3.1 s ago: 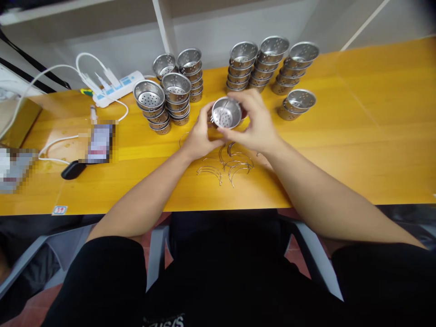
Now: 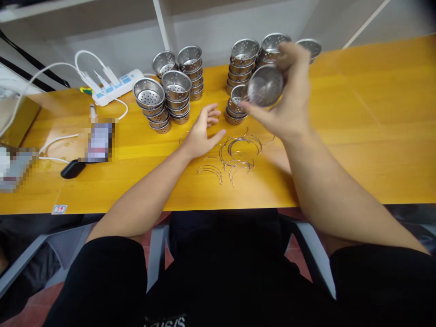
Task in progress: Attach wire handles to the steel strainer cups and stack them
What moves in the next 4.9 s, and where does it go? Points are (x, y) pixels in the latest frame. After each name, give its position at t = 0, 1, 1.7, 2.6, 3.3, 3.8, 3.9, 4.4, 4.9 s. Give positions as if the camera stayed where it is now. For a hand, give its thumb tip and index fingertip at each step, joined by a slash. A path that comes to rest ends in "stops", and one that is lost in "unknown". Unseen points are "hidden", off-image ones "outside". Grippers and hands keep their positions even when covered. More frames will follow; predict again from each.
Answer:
perforated steel strainer cup: hidden (222, 121) (211, 117) (215, 120) (211, 117) (215, 121) (218, 126) (221, 128) (223, 130)
curved wire handle: hidden hidden hidden hidden (231, 135) (230, 110) (228, 114) (228, 123) (226, 122)
left hand: (223, 133)/(218, 106) (230, 138)/(224, 106) (223, 132)/(209, 103) (223, 138)/(209, 105) (219, 133)/(210, 102) (227, 135)/(215, 107) (228, 140)/(217, 113) (230, 147)/(222, 118) (231, 154)/(224, 116)

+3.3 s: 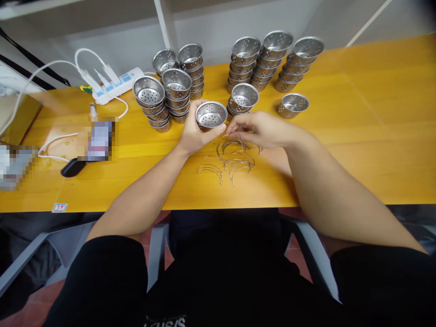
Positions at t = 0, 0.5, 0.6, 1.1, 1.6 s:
perforated steel strainer cup: (211, 116) (215, 120) (218, 125) (221, 127) (223, 129)
curved wire handle: (232, 134) (230, 109) (229, 113) (228, 122) (226, 121)
left hand: (220, 132)/(210, 101) (228, 134)/(215, 106) (229, 139)/(218, 111) (230, 146)/(222, 117) (231, 153)/(225, 115)
right hand: (227, 139)/(229, 137) (226, 117)/(229, 116) (221, 120)/(230, 119) (219, 120)/(222, 119) (219, 120)/(222, 115)

